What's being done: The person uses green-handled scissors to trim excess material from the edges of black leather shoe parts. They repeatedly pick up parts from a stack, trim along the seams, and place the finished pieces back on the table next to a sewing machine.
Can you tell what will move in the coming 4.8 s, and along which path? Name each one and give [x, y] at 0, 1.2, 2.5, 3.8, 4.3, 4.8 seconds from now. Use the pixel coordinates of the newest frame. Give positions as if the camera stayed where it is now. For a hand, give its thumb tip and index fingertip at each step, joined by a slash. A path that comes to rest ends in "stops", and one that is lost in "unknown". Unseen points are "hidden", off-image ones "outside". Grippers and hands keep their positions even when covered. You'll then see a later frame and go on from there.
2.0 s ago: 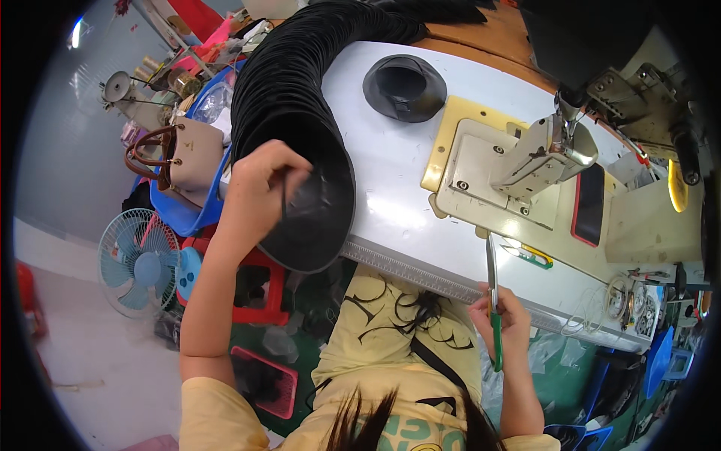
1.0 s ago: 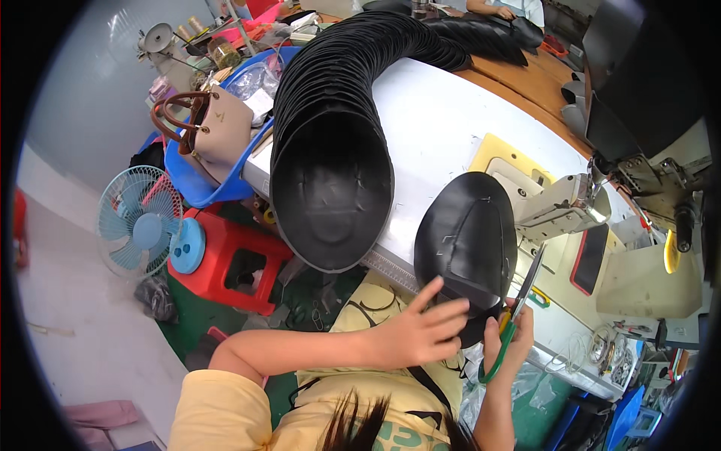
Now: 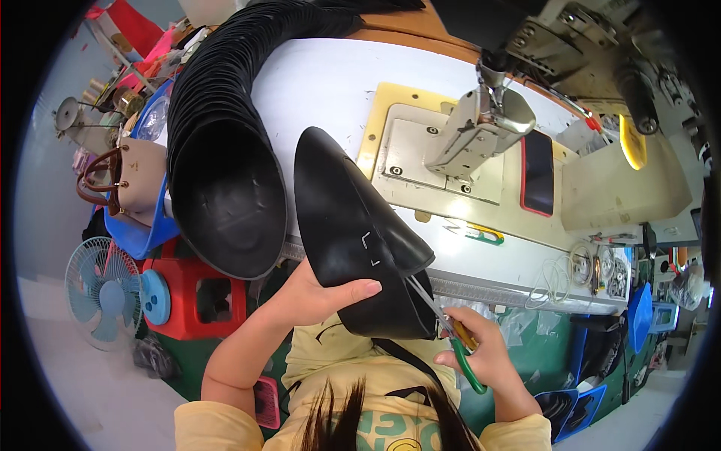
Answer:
green-handled scissors: [447, 325] [442, 332] [429, 339] [437, 315] stops
black leather shoe upper: [363, 235] [355, 250] [332, 275] [392, 314] [382, 315] [372, 314]
left hand: [379, 287]/[382, 246] [387, 288]/[390, 264] [193, 296]/[197, 267] [390, 276]/[379, 268] [396, 273]/[375, 264] [396, 273]/[374, 261]
right hand: [430, 364]/[441, 313] [421, 365]/[425, 324] [421, 366]/[428, 327] [417, 351]/[414, 291] [425, 352]/[412, 296] [426, 355]/[411, 299]

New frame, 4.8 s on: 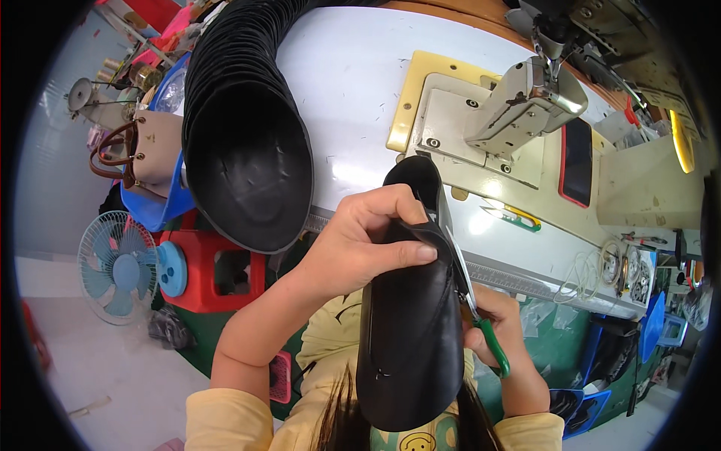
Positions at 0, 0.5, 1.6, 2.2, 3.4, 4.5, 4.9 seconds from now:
green-handled scissors: [473, 307] [479, 307] [481, 310] [481, 320] [475, 322] [471, 317] [470, 331]
black leather shoe upper: [411, 304] [401, 298] [399, 268] [354, 253] [366, 260] [375, 266] [375, 267]
left hand: [435, 256]/[411, 240] [429, 259]/[415, 244] [343, 254]/[353, 255] [312, 271]/[309, 233] [321, 282]/[325, 238] [329, 305]/[344, 264] [354, 259]/[370, 226]
right hand: [458, 349]/[444, 284] [456, 351]/[460, 286] [465, 344]/[460, 305] [470, 358]/[462, 313] [462, 362]/[455, 317] [455, 358]/[460, 321] [459, 368]/[449, 329]

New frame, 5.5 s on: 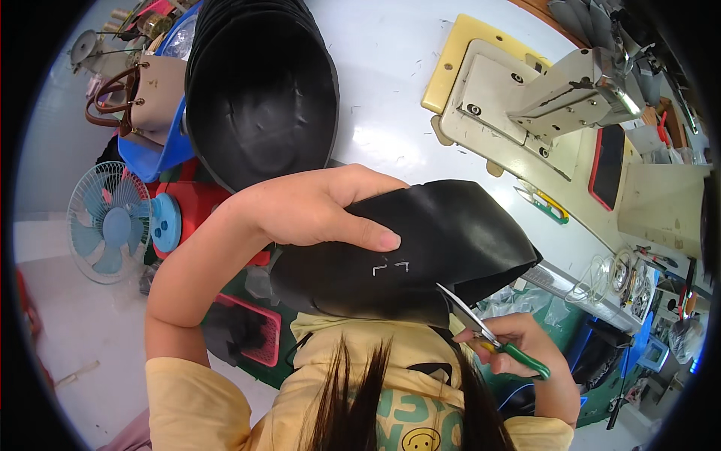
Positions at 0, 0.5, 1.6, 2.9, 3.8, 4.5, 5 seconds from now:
green-handled scissors: [489, 336] [487, 316] [501, 332] [474, 351] [472, 351] [477, 349] [465, 354]
black leather shoe upper: [406, 254] [405, 252] [444, 272] [380, 276] [420, 299] [414, 304] [376, 280]
left hand: [393, 251]/[423, 219] [430, 210]/[452, 171] [400, 266]/[438, 232] [418, 276]/[419, 264] [382, 313]/[423, 284] [394, 303]/[435, 272] [424, 305]/[425, 295]
right hand: [482, 380]/[467, 338] [472, 352]/[470, 315] [505, 360]/[480, 328] [463, 384]/[464, 347] [469, 380]/[457, 353] [462, 384]/[471, 347] [457, 385]/[465, 347]

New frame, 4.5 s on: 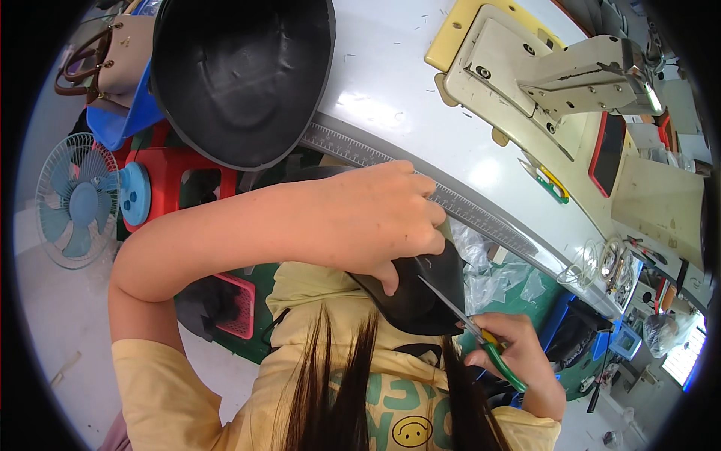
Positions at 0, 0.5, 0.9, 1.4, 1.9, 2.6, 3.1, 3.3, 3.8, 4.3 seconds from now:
green-handled scissors: [473, 330] [460, 336] [486, 339] [491, 262] [478, 267] [484, 281] [487, 272] [491, 269] [488, 273] [566, 257]
black leather shoe upper: [411, 282] [369, 253] [373, 244] [423, 180] [428, 178] [424, 181] [418, 173] [420, 176] [425, 183] [424, 197]
left hand: [388, 279]/[435, 245] [426, 285]/[423, 272] [386, 260]/[390, 232] [403, 220]/[421, 150] [421, 224]/[438, 161] [445, 219]/[464, 169] [440, 235]/[458, 187] [447, 236]/[464, 190] [447, 245]/[469, 196] [375, 197]/[439, 169]
right hand: [458, 368]/[467, 328] [452, 369]/[461, 329] [480, 371]/[491, 332] [452, 303]/[492, 234] [440, 304]/[474, 238] [456, 330]/[461, 254] [440, 313]/[479, 244] [439, 310]/[492, 229] [437, 308]/[484, 234] [531, 254]/[564, 221]

